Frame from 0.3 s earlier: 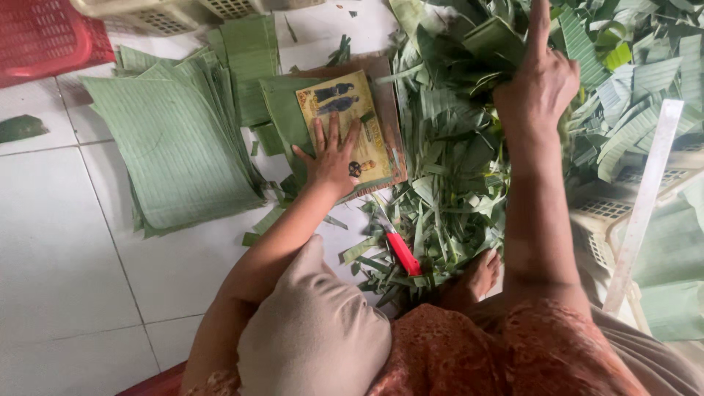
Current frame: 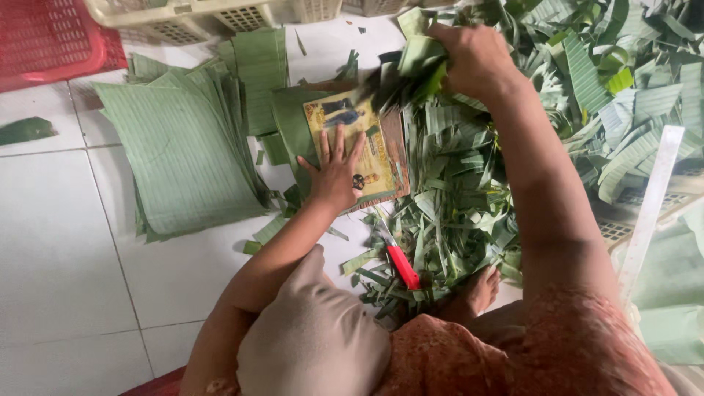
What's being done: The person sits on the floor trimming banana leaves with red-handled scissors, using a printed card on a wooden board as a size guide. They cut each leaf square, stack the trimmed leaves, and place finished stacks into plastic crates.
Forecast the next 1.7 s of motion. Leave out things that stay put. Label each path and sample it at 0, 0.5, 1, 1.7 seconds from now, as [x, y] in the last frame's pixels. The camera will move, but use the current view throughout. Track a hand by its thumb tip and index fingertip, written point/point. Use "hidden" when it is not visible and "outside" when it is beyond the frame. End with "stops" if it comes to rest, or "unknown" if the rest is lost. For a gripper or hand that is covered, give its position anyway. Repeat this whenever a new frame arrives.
bunch of cut banana leaf pieces: [416, 64] [371, 46] [388, 48] [388, 48]
heap of banana leaf scraps: [462, 143] [462, 143] [497, 141] [585, 87]
left hand: [360, 194]/[362, 133] [358, 200]/[360, 140] [347, 199]/[351, 139] [340, 200]/[343, 136]
right hand: [448, 68]/[433, 33] [400, 52]/[401, 3] [429, 176]/[424, 146] [540, 108]/[540, 84]

